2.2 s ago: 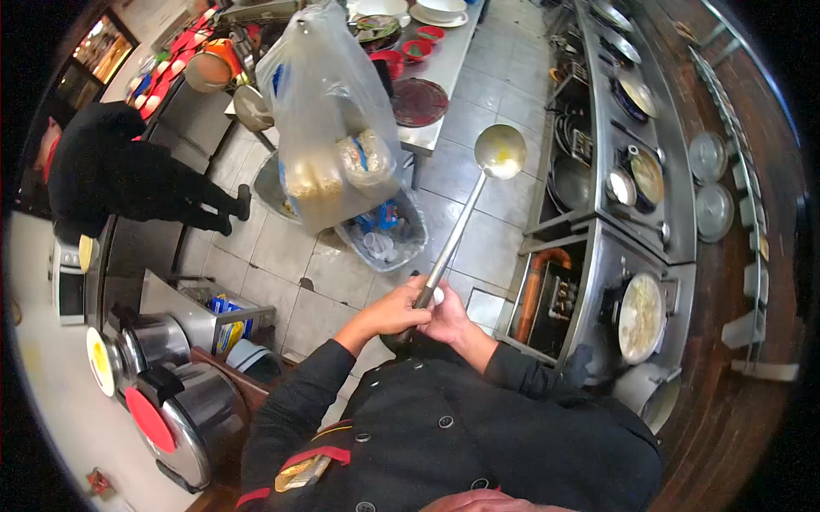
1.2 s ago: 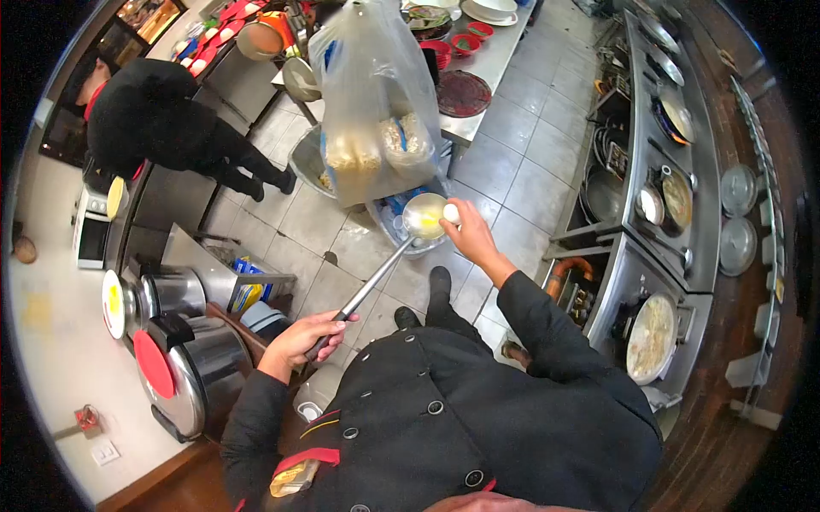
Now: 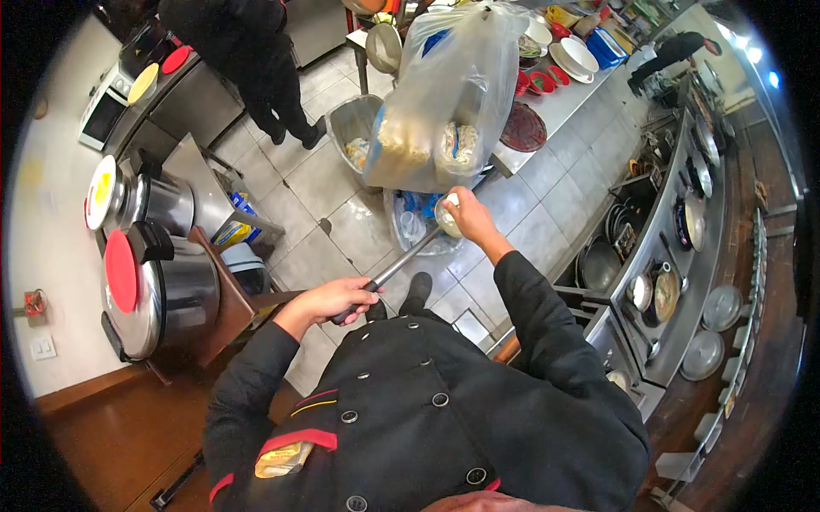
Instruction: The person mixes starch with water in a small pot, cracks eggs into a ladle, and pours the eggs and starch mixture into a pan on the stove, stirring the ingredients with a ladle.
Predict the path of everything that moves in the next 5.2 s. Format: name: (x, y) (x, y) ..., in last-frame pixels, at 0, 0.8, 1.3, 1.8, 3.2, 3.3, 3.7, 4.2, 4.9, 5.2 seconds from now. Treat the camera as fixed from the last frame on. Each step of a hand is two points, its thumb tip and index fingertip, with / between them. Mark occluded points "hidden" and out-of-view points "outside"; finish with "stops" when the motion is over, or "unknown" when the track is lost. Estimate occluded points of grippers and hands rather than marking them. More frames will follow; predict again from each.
long steel ladle with black handle: (407, 257) (390, 263) (397, 253) (416, 240) (387, 236) (383, 234) (373, 232) (389, 235) (473, 215) (499, 217)
white egg: (452, 201) (432, 206) hidden hidden hidden hidden hidden hidden hidden hidden
white egg: hidden hidden (483, 212) (487, 203) (449, 206) (448, 205) (451, 199) hidden hidden hidden
metal spoon: hidden hidden hidden hidden hidden hidden hidden hidden (550, 103) (556, 197)
left hand: (375, 298)/(383, 294) (354, 309)/(363, 304) (345, 315)/(356, 307) (361, 299)/(373, 294) (346, 274)/(357, 272) (341, 272)/(352, 269) (328, 270)/(337, 269) (333, 293)/(344, 282) (424, 267)/(431, 258) (440, 253)/(450, 247)
right hand: (446, 204)/(454, 193) (449, 201)/(461, 187) (476, 221)/(483, 205) (483, 209)/(482, 194) (441, 211)/(451, 200) (440, 210)/(450, 199) (448, 211)/(457, 184) (532, 124)/(541, 121) (561, 124)/(559, 115) (570, 222)/(567, 211)

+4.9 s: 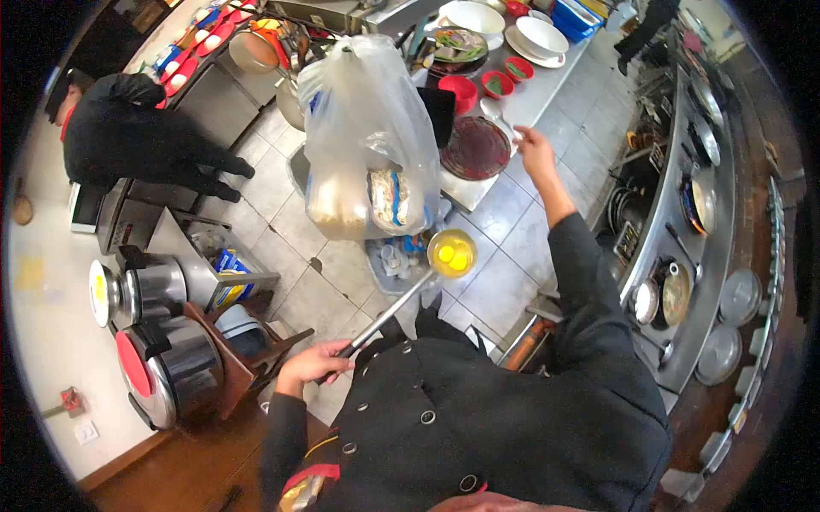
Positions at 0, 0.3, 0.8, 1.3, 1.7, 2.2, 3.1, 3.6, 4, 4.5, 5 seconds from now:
long steel ladle with black handle: (406, 297) (431, 299) (458, 364) (536, 427) (595, 449) (629, 446) (645, 436) (642, 437) (635, 455) (638, 454) (626, 468)
metal spoon: (500, 119) (512, 250) (510, 343) (559, 413) (598, 438) (619, 446) (616, 445) (615, 448) (620, 469) (615, 486) (609, 498)
left hand: (353, 368)/(365, 352) (365, 354)/(380, 341) (383, 386)/(397, 378) (479, 435)/(487, 427) (565, 455)/(565, 447) (617, 440)/(613, 438) (642, 422)/(634, 422) (638, 426)/(630, 425) (631, 445)/(625, 443) (624, 450)/(622, 445) (603, 469)/(606, 457)
right hand: (518, 143)/(514, 131) (531, 278)/(527, 264) (518, 368)/(518, 356) (556, 426)/(560, 417) (593, 449)/(598, 442) (609, 455)/(613, 449) (609, 455)/(611, 451) (609, 457)/(613, 451) (605, 477)/(613, 474) (593, 495)/(603, 494) (586, 506)/(598, 505)

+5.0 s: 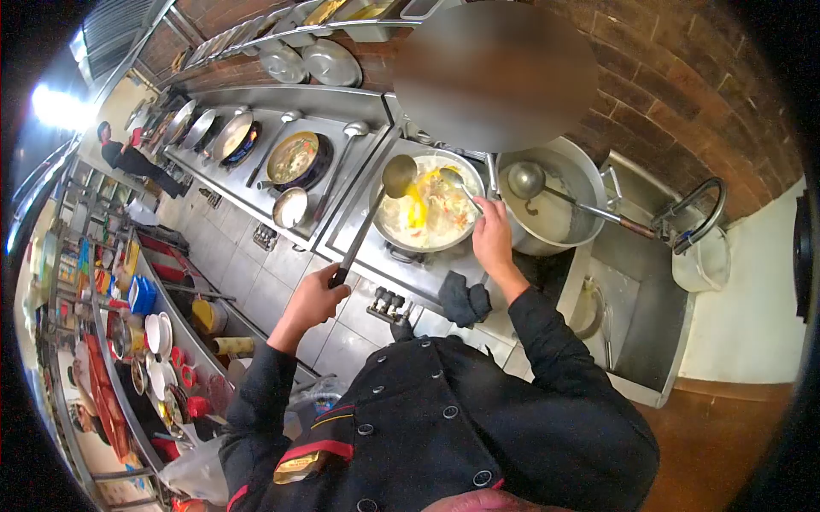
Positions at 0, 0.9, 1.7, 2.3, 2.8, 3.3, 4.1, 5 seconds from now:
long steel ladle with black handle: (366, 224) (359, 282) (255, 385) (218, 401) (215, 332) (373, 266) (443, 216) (392, 207)
metal spoon: (460, 186) (460, 201) (158, 382) (131, 441) hidden hidden hidden hidden
left hand: (347, 290)/(344, 283) (359, 322)/(366, 320) (276, 424)/(276, 407) (237, 431)/(239, 420) (232, 379)/(236, 367) (307, 362)/(325, 353) (283, 325)/(286, 327) (297, 223)/(299, 228)
right hand: (486, 218)/(478, 199) (473, 219)/(467, 208) (167, 375)/(162, 372) (131, 443)/(121, 440) (229, 366)/(240, 363) (375, 314)/(384, 304) (458, 258)/(464, 249) (379, 272)/(397, 253)

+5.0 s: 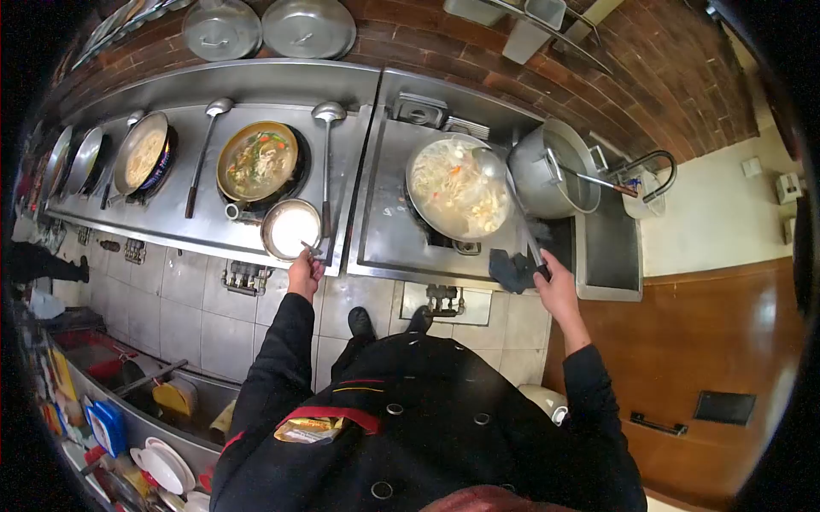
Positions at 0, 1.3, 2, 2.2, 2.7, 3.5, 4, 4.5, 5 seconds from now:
long steel ladle with black handle: (519, 211) (524, 213) (484, 262) (485, 258) (525, 218) (508, 220) (545, 210) (549, 237) (551, 241)
small steel pot of white starch mixture: (291, 229) (294, 231) (306, 249) (314, 251) (332, 252) (368, 280) (395, 287) (425, 232) (465, 192)
left hand: (307, 247)/(311, 254) (286, 258)/(286, 258) (290, 279)/(291, 274) (296, 279)/(297, 276) (309, 277)/(310, 275) (357, 315)/(356, 309) (390, 324)/(389, 319) (419, 259)/(417, 259) (461, 200)/(453, 202)
right hand: (537, 276)/(541, 254) (535, 283)/(544, 258) (496, 285)/(495, 279) (500, 288)/(499, 284) (530, 290)/(540, 265) (535, 260)/(525, 239) (571, 272)/(571, 249) (564, 286)/(562, 265) (570, 280)/(558, 264)

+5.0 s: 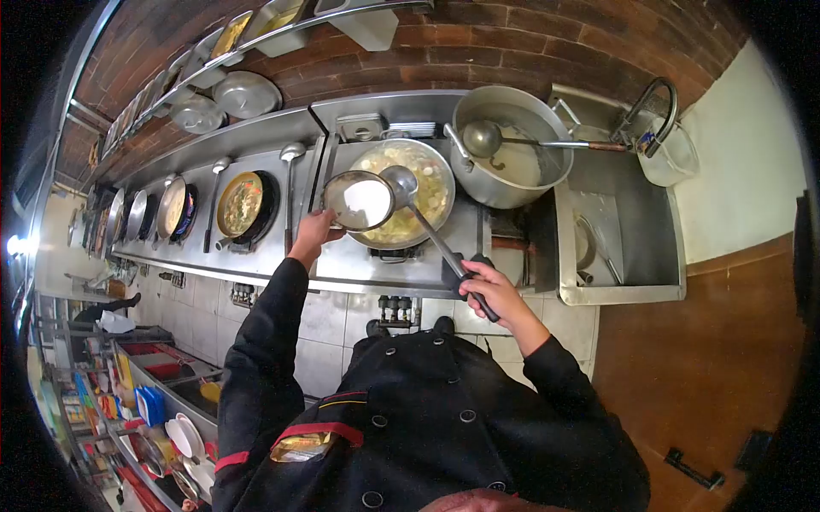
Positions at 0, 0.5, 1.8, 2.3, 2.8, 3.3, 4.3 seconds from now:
long steel ladle with black handle: (434, 237) (445, 226) (423, 201) (437, 203) (428, 252) (441, 251) (409, 190)
small steel pot of white starch mixture: (357, 201) (367, 194) (307, 218) (307, 227) (349, 213) (358, 208) (282, 174)
left hand: (333, 212)/(337, 214) (347, 218)/(346, 207) (283, 246)/(291, 243) (283, 253)/(291, 250) (325, 223)/(327, 224) (335, 214)/(339, 219) (269, 194)/(272, 194)
right hand: (468, 284)/(463, 264) (473, 271)/(468, 255) (438, 237)/(440, 215) (487, 265)/(483, 237) (463, 291)/(459, 271) (475, 287)/(470, 269) (445, 255)/(445, 228)

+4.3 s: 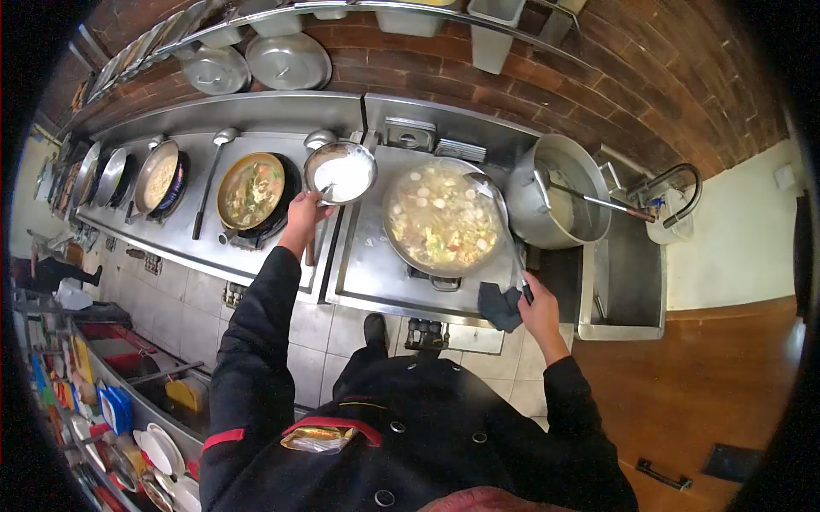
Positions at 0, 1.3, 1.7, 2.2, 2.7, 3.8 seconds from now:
long steel ladle with black handle: (507, 233) (474, 252) (493, 238) (474, 262) (449, 303) hidden
small steel pot of white starch mixture: (340, 173) (359, 144) (359, 145) (359, 145) (359, 145) hidden
left hand: (320, 194)/(321, 193) (342, 153)/(343, 159) (301, 249)/(309, 248) (296, 429)/(299, 429) (303, 427)/(305, 427) (202, 481)/(204, 480)
right hand: (525, 298)/(527, 274) (484, 332)/(495, 308) (494, 327)/(509, 296) (496, 314)/(505, 287) (382, 340)/(377, 308) (227, 349)/(220, 341)

